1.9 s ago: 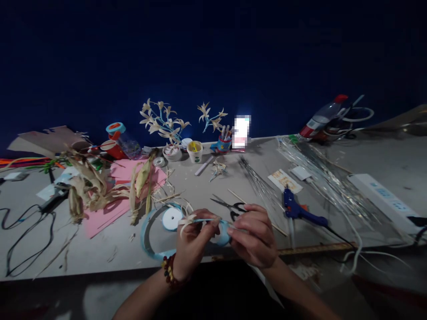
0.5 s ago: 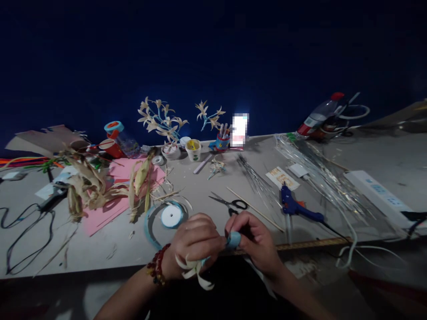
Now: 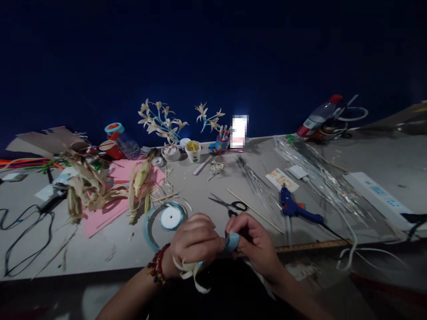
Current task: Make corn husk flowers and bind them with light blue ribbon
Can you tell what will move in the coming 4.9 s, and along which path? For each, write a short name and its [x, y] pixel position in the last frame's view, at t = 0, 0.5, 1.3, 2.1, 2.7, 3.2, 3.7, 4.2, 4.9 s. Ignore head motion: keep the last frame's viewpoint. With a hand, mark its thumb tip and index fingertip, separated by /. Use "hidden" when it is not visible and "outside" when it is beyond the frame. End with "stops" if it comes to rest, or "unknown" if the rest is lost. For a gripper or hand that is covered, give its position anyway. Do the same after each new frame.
corn husk flower with blue-wrapped stem: [197, 267] [194, 247] [194, 233] [197, 258] [196, 257] [195, 259] [193, 266] [194, 275] [196, 291]
light blue ribbon: [232, 242] [233, 242] [233, 242] [233, 245] [230, 242] [230, 243] [233, 250] [239, 264] [239, 263]
left hand: [220, 256]/[228, 248] [219, 250]/[226, 243] [219, 235]/[221, 237] [219, 261]/[229, 255] [216, 260]/[225, 252] [212, 262]/[223, 253] [213, 264]/[225, 256] [215, 271]/[228, 264] [223, 280]/[228, 278]
right hand: [236, 237]/[234, 236] [238, 236]/[236, 236] [241, 237]/[237, 235] [236, 239]/[235, 240] [234, 238]/[231, 238] [233, 239]/[230, 238] [237, 247]/[233, 243] [245, 259]/[238, 257] [245, 259]/[238, 255]

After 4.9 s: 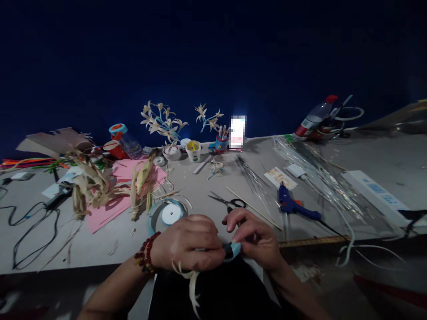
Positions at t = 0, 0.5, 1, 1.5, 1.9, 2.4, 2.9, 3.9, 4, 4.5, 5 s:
corn husk flower with blue-wrapped stem: [193, 275] [194, 271] [192, 271] [190, 271] [190, 265] [192, 228] [189, 217] [176, 238] [176, 238] [175, 249] [175, 250]
light blue ribbon: [234, 250] [235, 248] [232, 248] [230, 249] [230, 248] [230, 239] [219, 240] [207, 250] stops
left hand: [218, 265]/[223, 264] [217, 260]/[225, 260] [215, 261]/[223, 261] [213, 265]/[223, 261] [210, 259]/[226, 258] [216, 234]/[217, 231] [205, 224]/[208, 225] [198, 236]/[202, 236] [199, 237]/[202, 237] [199, 243]/[205, 242] [199, 243]/[206, 244]
right hand: [240, 247]/[234, 244] [239, 243]/[235, 242] [236, 243]/[231, 242] [235, 243]/[229, 242] [237, 243]/[232, 241] [238, 236]/[233, 232] [230, 238]/[222, 234] [218, 247]/[211, 246] [218, 250]/[210, 247] [220, 249]/[210, 247] [220, 244]/[211, 244]

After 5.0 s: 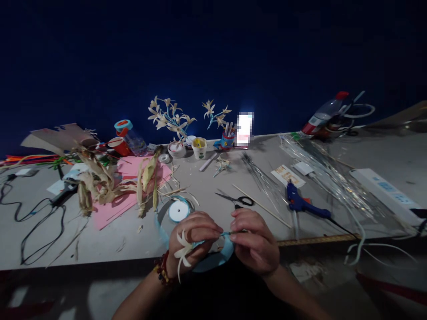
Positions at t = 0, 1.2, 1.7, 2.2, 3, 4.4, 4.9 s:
corn husk flower with blue-wrapped stem: [191, 246] [193, 244] [194, 250] [196, 256] [196, 257] [195, 260] [187, 229]
light blue ribbon: [227, 249] [230, 249] [233, 250] [234, 254] [235, 254] [234, 248] [227, 235]
left hand: [215, 239]/[223, 240] [216, 238]/[224, 238] [217, 245]/[227, 242] [219, 255]/[230, 247] [221, 254]/[228, 246] [219, 247]/[226, 244] [208, 228]/[218, 225]
right hand: [237, 241]/[229, 241] [241, 240]/[232, 241] [243, 246]/[233, 245] [244, 250]/[235, 251] [244, 247]/[237, 246] [240, 239]/[235, 240] [236, 232]/[232, 225]

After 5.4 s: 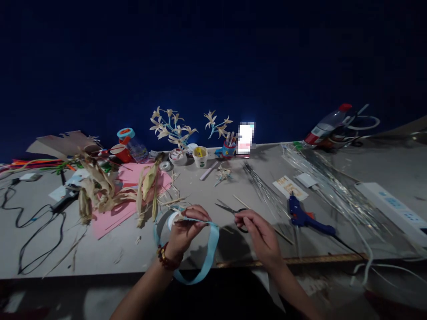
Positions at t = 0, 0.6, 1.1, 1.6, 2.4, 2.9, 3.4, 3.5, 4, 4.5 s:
corn husk flower with blue-wrapped stem: [188, 219] [190, 204] [188, 203] [182, 201] [186, 207] [190, 205] [190, 208] [190, 209] [190, 203] [194, 203]
light blue ribbon: [212, 242] [206, 230] [204, 231] [198, 220] [210, 228] [212, 226] [210, 225] [208, 223] [208, 230] [211, 233]
black-handled scissors: [234, 212] [236, 215] [235, 219] [229, 233] [227, 226] [231, 228] [241, 233] [240, 237] [241, 243] [241, 243]
left hand: [204, 222]/[206, 221] [206, 214]/[205, 213] [202, 212]/[202, 211] [198, 204]/[195, 204] [204, 210]/[205, 211] [207, 210]/[206, 210] [205, 211]/[207, 211] [205, 211]/[206, 211] [205, 211]/[207, 210] [208, 214]/[209, 214]
right hand: [245, 219]/[237, 220] [253, 227]/[245, 216] [245, 227]/[243, 225] [226, 247]/[231, 239] [226, 236]/[233, 232] [229, 234]/[237, 236] [241, 248]/[240, 241] [241, 253]/[242, 246] [246, 265]/[250, 260] [249, 264]/[251, 261]

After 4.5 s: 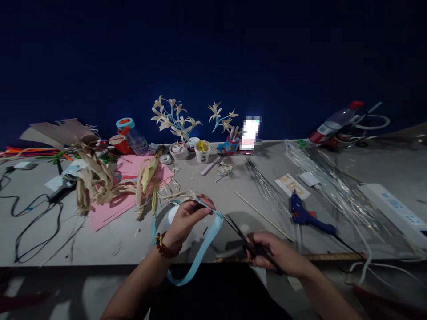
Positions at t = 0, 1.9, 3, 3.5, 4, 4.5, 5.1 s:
corn husk flower with blue-wrapped stem: [197, 198] [217, 220] [222, 195] [219, 197] [216, 200] [216, 203] [209, 210]
light blue ribbon: [213, 229] [154, 233] [219, 225] [216, 227] [215, 229] [216, 230] [212, 235]
black-handled scissors: [245, 241] hidden [237, 198] [233, 199] [232, 201] [231, 202] [228, 205]
left hand: [211, 210]/[212, 210] [220, 224]/[222, 223] [223, 228]/[220, 224] [220, 229]/[217, 227] [223, 234]/[217, 229] [220, 229]/[217, 228] [218, 219]/[213, 218]

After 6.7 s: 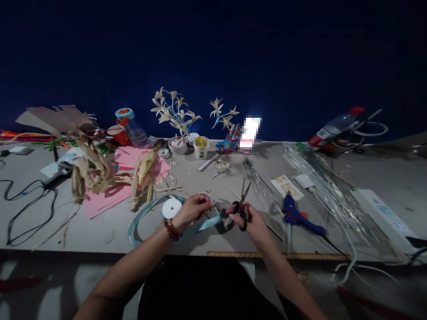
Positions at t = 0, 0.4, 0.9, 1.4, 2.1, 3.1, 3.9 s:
corn husk flower with blue-wrapped stem: [211, 200] [215, 200] [217, 186] [202, 173] stops
light blue ribbon: [209, 223] [209, 224] [215, 207] [198, 197] stops
black-handled scissors: [242, 203] [228, 199] [227, 188] [219, 176] [233, 214] [238, 215] [238, 215]
left hand: [217, 203]/[211, 206] [218, 206]/[213, 208] [204, 206]/[205, 205] [188, 210]/[191, 211] [187, 215]/[181, 225] [204, 216]/[203, 224] [197, 209]/[203, 213]
right hand: [229, 214]/[233, 208] [216, 211]/[222, 204] [220, 196]/[226, 193] [215, 182]/[219, 182] [241, 222]/[242, 220] [207, 220]/[207, 226] [217, 213]/[211, 218]

